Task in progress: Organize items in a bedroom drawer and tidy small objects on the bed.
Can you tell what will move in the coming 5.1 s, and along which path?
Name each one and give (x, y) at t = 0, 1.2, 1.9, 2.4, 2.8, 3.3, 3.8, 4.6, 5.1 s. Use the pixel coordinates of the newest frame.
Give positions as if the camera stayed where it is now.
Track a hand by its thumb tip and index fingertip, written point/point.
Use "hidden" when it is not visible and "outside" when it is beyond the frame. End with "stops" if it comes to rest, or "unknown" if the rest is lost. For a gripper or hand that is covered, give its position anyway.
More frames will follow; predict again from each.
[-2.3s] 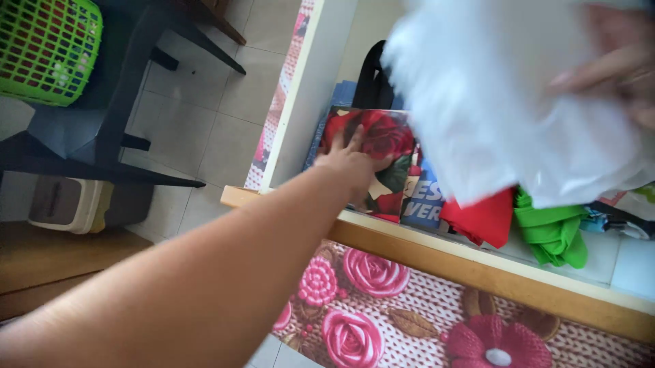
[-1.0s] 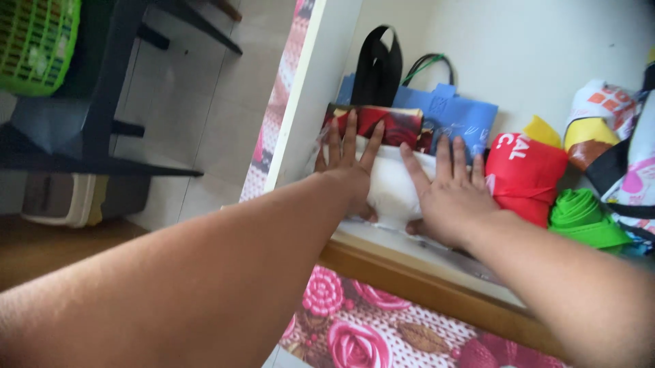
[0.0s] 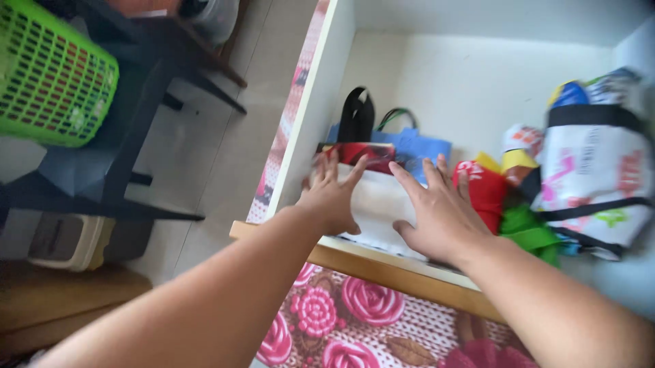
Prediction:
left hand: (357, 237)/(365, 155) outside outside outside unknown
right hand: (397, 228)/(393, 159) outside outside outside unknown

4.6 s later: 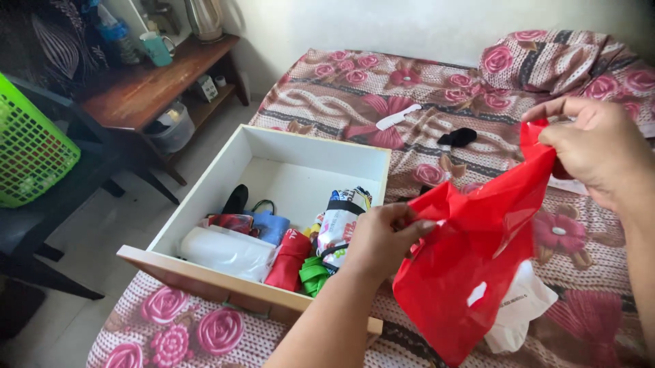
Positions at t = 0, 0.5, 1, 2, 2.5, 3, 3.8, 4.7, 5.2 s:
red High Cultured plastic bag: (473, 250) (483, 220) (409, 275) (425, 251) (412, 258) (398, 220) (441, 247) (522, 183) (539, 260)
left hand: (431, 229)/(420, 222) (384, 246)/(383, 229) (306, 246)/(303, 257) (296, 253)/(297, 257) (317, 241)/(316, 245) (402, 261)/(400, 261) (367, 201)/(368, 202) (381, 111)/(399, 119) (399, 308)/(422, 302)
right hand: (544, 135)/(531, 120) (598, 92)/(609, 64) (505, 332)/(492, 331) (535, 331)/(534, 328) (526, 367)/(522, 363) (419, 217)/(438, 219) (518, 268)/(490, 257) outside outside

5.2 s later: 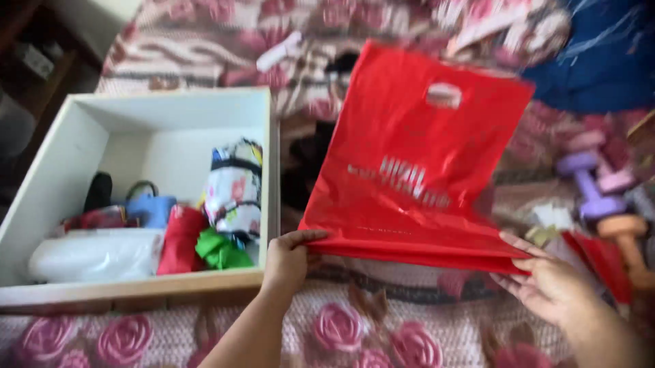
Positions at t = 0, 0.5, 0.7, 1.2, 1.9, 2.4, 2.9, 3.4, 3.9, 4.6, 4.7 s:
red High Cultured plastic bag: (414, 164) (427, 230) (436, 229) (443, 216) (450, 214) (439, 216) (427, 233) (449, 228) stops
white plastic bag with blue and yellow logo: (379, 154) (379, 154) (379, 154) (379, 154) (379, 154) (379, 154) (379, 154) (370, 150) (429, 205) (433, 183) (440, 186)
left hand: (305, 251)/(325, 238) (349, 278)/(355, 275) (356, 234)/(361, 237) (362, 211)/(331, 207) (375, 217)/(361, 221) (431, 239)/(426, 202) (403, 225)/(370, 194) (341, 133)/(335, 134) (400, 239)/(414, 220) (387, 207)/(414, 203) (396, 203)/(421, 205)
right hand: (513, 263)/(500, 240) (518, 307)/(510, 321) (551, 271)/(540, 301) (506, 231)/(514, 221) (508, 231)/(509, 236) (437, 230)/(459, 198) (449, 267)/(464, 220) (452, 198)/(470, 166) (474, 207)/(467, 203) (456, 221)/(443, 224) (464, 220)/(446, 219)

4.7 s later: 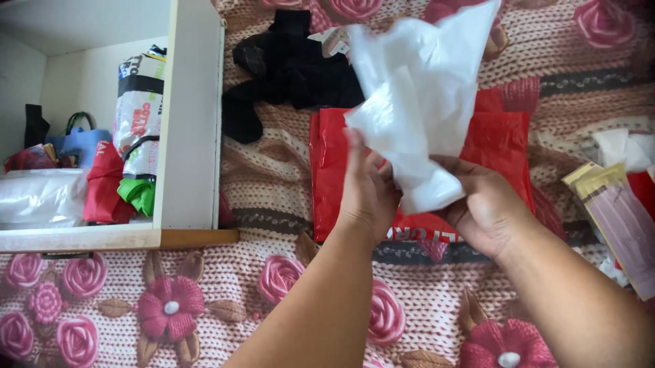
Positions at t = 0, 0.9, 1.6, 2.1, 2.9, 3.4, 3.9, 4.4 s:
white plastic bag with blue and yellow logo: (420, 107) (439, 165) (454, 42) (426, 105) (436, 44) (459, 44) (452, 41) outside
left hand: (345, 137)/(398, 136) (328, 199)/(290, 177) (259, 29)/(269, 34) (324, 92)/(314, 91) (296, 66)/(295, 59) (286, 65)/(299, 45) (257, 35)/(277, 17) (256, 87)/(270, 86)
right hand: (451, 161)/(427, 158) (545, 185)/(556, 199) (606, 117)/(592, 111) (552, 128)/(530, 144) (572, 94)/(580, 72) (644, 64)/(638, 54) outside outside

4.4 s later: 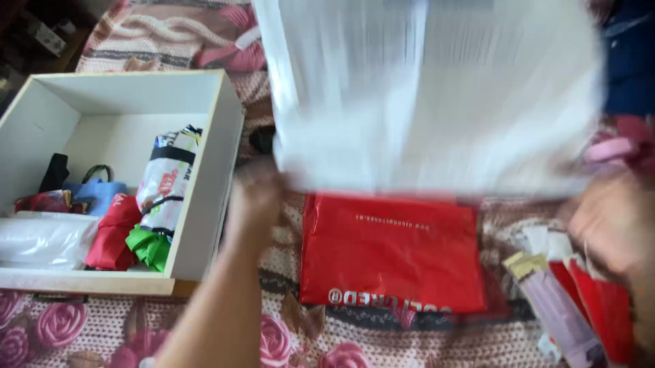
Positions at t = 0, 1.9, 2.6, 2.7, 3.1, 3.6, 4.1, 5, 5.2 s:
red High Cultured plastic bag: (391, 254) (391, 254) (391, 254) (391, 254) (391, 254) (391, 254) (391, 254) (379, 325) (419, 227)
white plastic bag with blue and yellow logo: (430, 92) (406, 147) (407, 245) (408, 245) (403, 251) (408, 243) (392, 255) (425, 251) (461, 251)
left hand: (274, 171)/(284, 171) (296, 154)/(256, 158) (315, 249)/(304, 252) (314, 253)/(308, 258) (309, 268)/(304, 275) (309, 255)/(305, 261) (309, 284)/(275, 276) (378, 243)/(363, 237) (455, 256)/(433, 251)
right hand: (587, 191)/(570, 168) (543, 197)/(541, 201) (477, 280)/(490, 289) (474, 276)/(486, 278) (473, 274)/(485, 283) (474, 260)/(473, 257) (441, 251)/(483, 220) (423, 266)/(413, 261) (415, 257)/(390, 255)

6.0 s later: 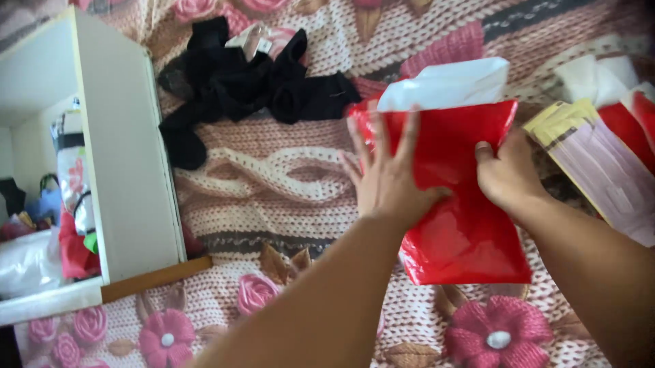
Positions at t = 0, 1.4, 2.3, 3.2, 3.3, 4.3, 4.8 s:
red High Cultured plastic bag: (455, 189) outside outside outside outside outside outside
white plastic bag with blue and yellow logo: (448, 86) outside outside (22, 313) (15, 313) hidden hidden
left hand: (445, 188)/(408, 103) outside outside outside outside (46, 216)/(61, 211) (99, 274)/(66, 186)
right hand: (477, 148)/(492, 144) outside outside/(28, 213) (7, 296)/(9, 274) (12, 292)/(14, 273) (90, 265)/(68, 185) (130, 242)/(77, 181)

